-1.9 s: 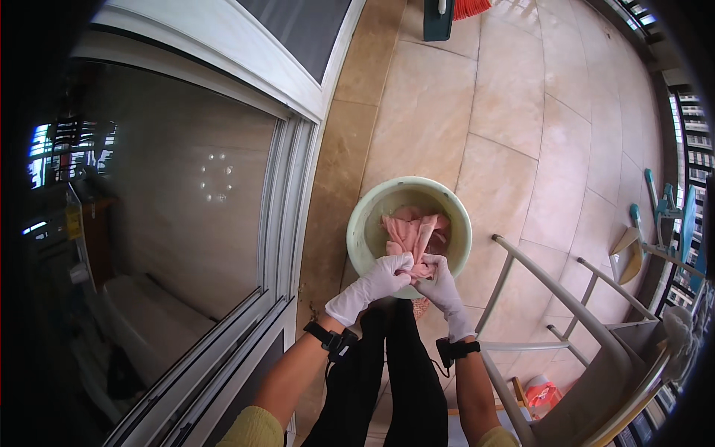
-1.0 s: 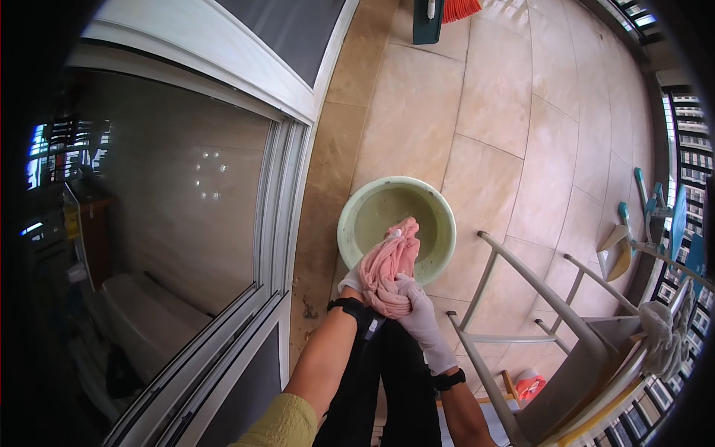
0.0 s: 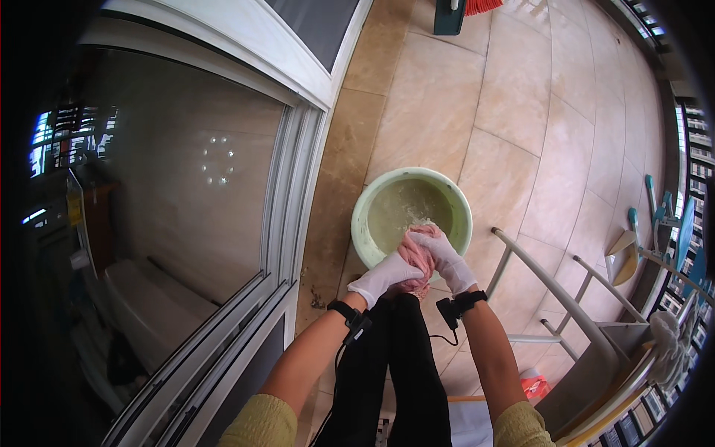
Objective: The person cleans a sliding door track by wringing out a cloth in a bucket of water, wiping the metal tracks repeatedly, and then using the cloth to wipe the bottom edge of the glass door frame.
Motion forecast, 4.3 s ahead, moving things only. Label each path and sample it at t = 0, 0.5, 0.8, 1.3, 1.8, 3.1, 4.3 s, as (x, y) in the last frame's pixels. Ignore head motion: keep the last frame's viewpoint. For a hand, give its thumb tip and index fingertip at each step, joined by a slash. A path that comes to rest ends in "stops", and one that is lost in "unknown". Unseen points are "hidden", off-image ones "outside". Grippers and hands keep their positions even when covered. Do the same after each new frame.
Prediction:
pink cloth: (417, 257) (428, 254) (428, 267) (444, 301) (444, 319) (428, 265) (426, 324)
left hand: (423, 271)/(423, 257) (425, 268)/(418, 244) (427, 280)/(418, 244) (431, 284)/(435, 262) (447, 336)/(455, 328) (438, 297)/(436, 295) (388, 291)/(425, 294)
right hand: (415, 231)/(414, 227) (431, 234)/(433, 225) (434, 251)/(442, 249) (474, 296)/(475, 292) (432, 272)/(429, 276) (420, 244)/(424, 247) (424, 380)/(425, 370)

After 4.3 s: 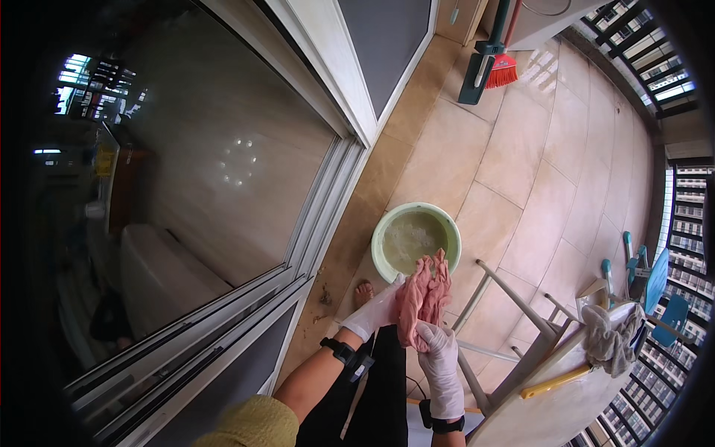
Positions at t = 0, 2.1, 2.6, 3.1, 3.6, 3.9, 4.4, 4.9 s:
pink cloth: (422, 297) (423, 322) (398, 325) (413, 292) (400, 317) (413, 340) (416, 316) (436, 373)
left hand: (398, 276)/(423, 280) (417, 294)/(447, 294) (396, 286)/(404, 291) (403, 313)/(428, 317) (384, 270)/(401, 282) (397, 318)/(419, 311) (431, 353)/(431, 321) (447, 361)/(451, 390)
right hand: (417, 336)/(420, 324) (441, 363)/(430, 353) (407, 389)/(421, 367) (488, 326)/(468, 332) (434, 384)/(453, 364) (397, 398)/(379, 398) (502, 360)/(490, 337) (419, 350)/(407, 332)

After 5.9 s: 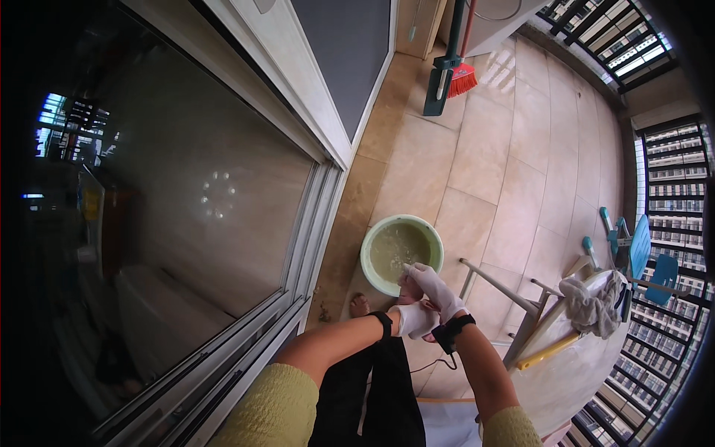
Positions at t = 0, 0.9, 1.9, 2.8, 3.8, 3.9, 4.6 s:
pink cloth: (412, 293) (398, 326) (413, 307) (457, 395) (392, 310) (394, 312) (412, 309)
left hand: (423, 335)/(428, 321) (409, 293)/(418, 296) (415, 318)/(407, 306) (441, 389)/(466, 394) (408, 278)/(409, 275) (408, 278)/(411, 276) (408, 288)/(411, 288)
right hand: (404, 265)/(405, 271) (414, 310)/(418, 292) (408, 289)/(414, 291) (501, 382)/(490, 357) (419, 254)/(414, 257) (420, 255)/(416, 258) (426, 287)/(415, 279)

